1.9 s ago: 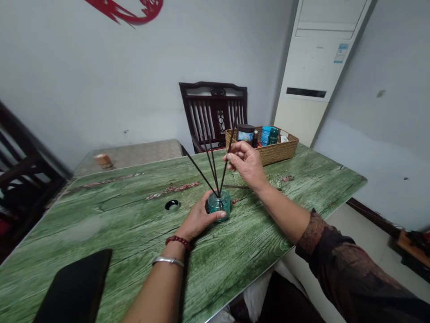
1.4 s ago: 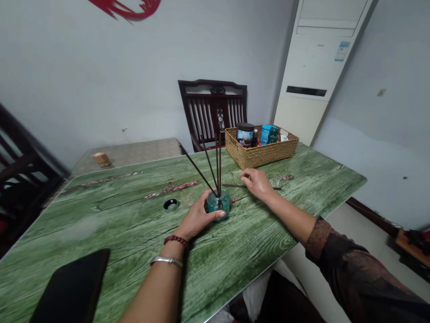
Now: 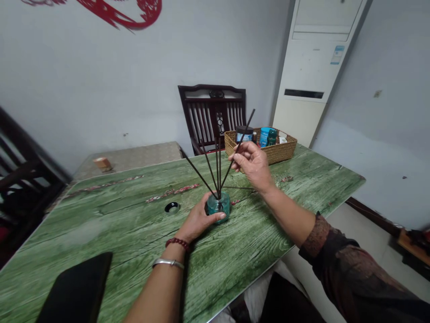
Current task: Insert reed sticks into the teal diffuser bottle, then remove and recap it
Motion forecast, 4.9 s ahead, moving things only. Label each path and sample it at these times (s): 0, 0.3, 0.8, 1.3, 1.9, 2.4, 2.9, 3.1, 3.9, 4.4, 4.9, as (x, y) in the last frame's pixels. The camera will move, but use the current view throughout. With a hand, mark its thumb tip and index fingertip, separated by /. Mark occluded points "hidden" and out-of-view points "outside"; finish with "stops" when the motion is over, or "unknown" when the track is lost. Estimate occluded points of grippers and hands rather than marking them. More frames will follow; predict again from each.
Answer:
teal glass diffuser bottle: (218, 206) (219, 206) (218, 207) (218, 206) (219, 207) (215, 205) (201, 179) (201, 178) (203, 176) (203, 176) (208, 185)
bunch of dark reed sticks: hidden hidden hidden hidden hidden (206, 173) (190, 147) (191, 146) (194, 145) (194, 145) (199, 154)
dark reed stick: (236, 151) (220, 167) hidden hidden hidden hidden hidden hidden hidden hidden hidden
dark reed stick: (247, 188) (247, 188) (249, 188) (251, 171) (229, 162) hidden hidden hidden hidden hidden hidden
left hand: (226, 214)/(220, 195) (226, 215)/(220, 194) (226, 214)/(219, 196) (226, 214)/(219, 195) (225, 215)/(219, 194) (223, 210)/(215, 193) (208, 180)/(198, 171) unknown
right hand: (233, 153)/(235, 151) (217, 171)/(218, 169) (249, 184)/(248, 183) (251, 173)/(249, 171) (225, 164)/(229, 163) (235, 179)/(235, 177) (232, 188)/(231, 187) (232, 189)/(232, 187) (237, 172)/(231, 159) (232, 182)/(226, 173) (212, 174)/(219, 165)

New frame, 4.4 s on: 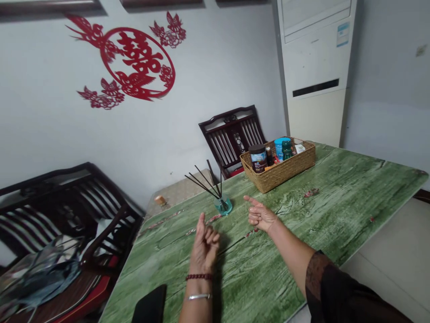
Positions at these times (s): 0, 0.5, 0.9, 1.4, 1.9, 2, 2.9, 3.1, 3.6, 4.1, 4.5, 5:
teal glass diffuser bottle: (224, 206) (230, 214) (235, 222) (242, 231) (242, 231) (242, 231) (242, 227) (242, 227) (242, 229) (241, 230) (241, 230) (233, 238)
silver ring cap: (204, 239) (204, 239) (204, 239) (211, 237) (224, 216) (227, 216) (237, 220) (238, 221) (237, 223) (236, 224) (235, 224) (230, 228)
bunch of dark reed sticks: (210, 182) (216, 190) (221, 196) (234, 169) (290, 199) stops
right hand: (249, 208)/(245, 197) (232, 202)/(238, 191) (222, 212)/(225, 213) (227, 184)/(227, 190) (286, 203)/(288, 198) (286, 203)/(289, 197) (242, 245)/(238, 217) (241, 243)/(238, 218) (241, 247)/(238, 221) (239, 246)/(237, 222) (237, 247)/(236, 223) (230, 254)/(226, 227)

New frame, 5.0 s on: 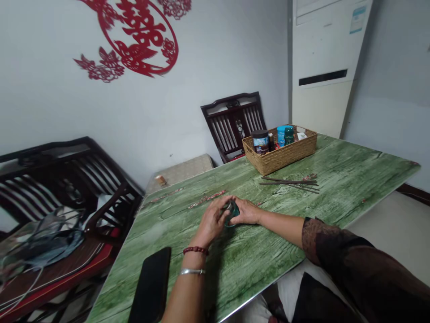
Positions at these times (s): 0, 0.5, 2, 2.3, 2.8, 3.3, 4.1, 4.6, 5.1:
left hand: (231, 210)/(233, 199) (198, 225)/(197, 239) (219, 231)/(205, 249) (217, 226)/(208, 240) (231, 207)/(227, 197) (235, 211)/(236, 201) (231, 209)/(232, 197) (232, 208)/(232, 198) (214, 204)/(216, 189)
right hand: (228, 226)/(225, 203) (253, 181)/(262, 189) (244, 213)/(259, 218) (242, 214)/(258, 220) (231, 226)/(229, 200) (234, 223)/(233, 203) (230, 225)/(228, 198) stops

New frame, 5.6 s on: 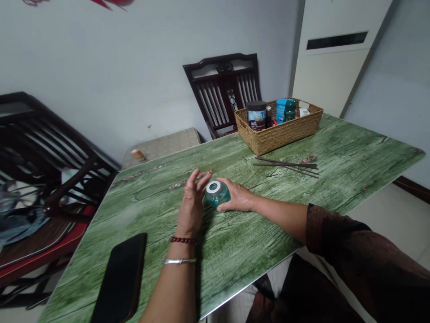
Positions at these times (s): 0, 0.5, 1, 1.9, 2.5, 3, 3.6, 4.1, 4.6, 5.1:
teal glass diffuser bottle: (218, 195) (217, 195) (217, 195) (219, 194) (219, 194) (217, 196) (218, 194) (225, 185) stops
silver ring cap: (213, 187) (213, 187) (213, 187) (213, 186) (209, 184) (197, 198) (186, 199) stops
dark reed stick: hidden hidden hidden hidden hidden hidden hidden hidden (278, 161) (250, 123)
left hand: (184, 185)/(199, 171) (187, 186)/(199, 171) (188, 186)/(200, 172) (212, 195)/(203, 171) (214, 189)/(210, 178) (189, 190)/(196, 193) (185, 184)/(181, 179) (232, 185)/(220, 175) (238, 189)/(225, 172) (239, 189)/(226, 173)
right hand: (217, 211)/(214, 179) (217, 212)/(215, 180) (217, 211)/(214, 180) (217, 212)/(214, 181) (217, 212)/(214, 180) (218, 212)/(216, 180) (221, 192)/(219, 175) (283, 165)/(282, 163) (283, 164)/(283, 165) (247, 133)/(249, 136)

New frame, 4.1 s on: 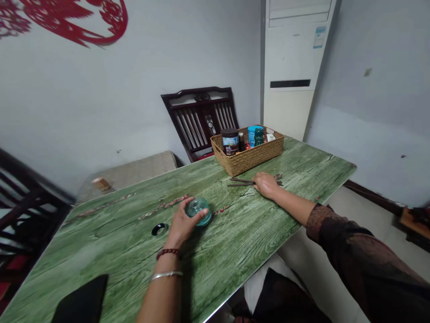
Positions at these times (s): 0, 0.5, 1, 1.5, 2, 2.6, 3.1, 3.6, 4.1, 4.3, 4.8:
dark reed stick: hidden (251, 183) (220, 155) (200, 175) (196, 177) stops
dark reed stick: hidden hidden hidden hidden (251, 183) (246, 174) (212, 160) (199, 178) stops
right hand: (255, 187)/(255, 184) (255, 185)/(256, 186) (217, 164)/(219, 166) (197, 184)/(201, 183) (254, 185)/(253, 184) (245, 176)/(244, 177) (204, 166)/(210, 167) (198, 188)/(201, 187) (259, 182)/(257, 183) (260, 186)/(260, 186) (257, 185)/(257, 187)

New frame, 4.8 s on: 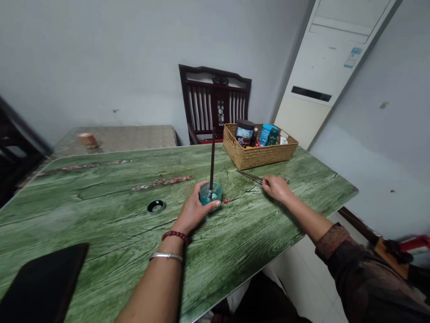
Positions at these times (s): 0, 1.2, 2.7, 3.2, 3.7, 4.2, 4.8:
dark reed stick: (262, 181) (200, 162) stops
dark reed stick: hidden hidden (258, 167) (231, 145) (213, 161) stops
dark reed stick: hidden hidden hidden hidden hidden (265, 179) (257, 144)
right hand: (265, 184)/(264, 186) (220, 178)/(219, 174) (260, 169)/(257, 167) (224, 154)/(228, 155) (238, 170)/(237, 170) (269, 179)/(267, 179) (255, 160)/(253, 156)

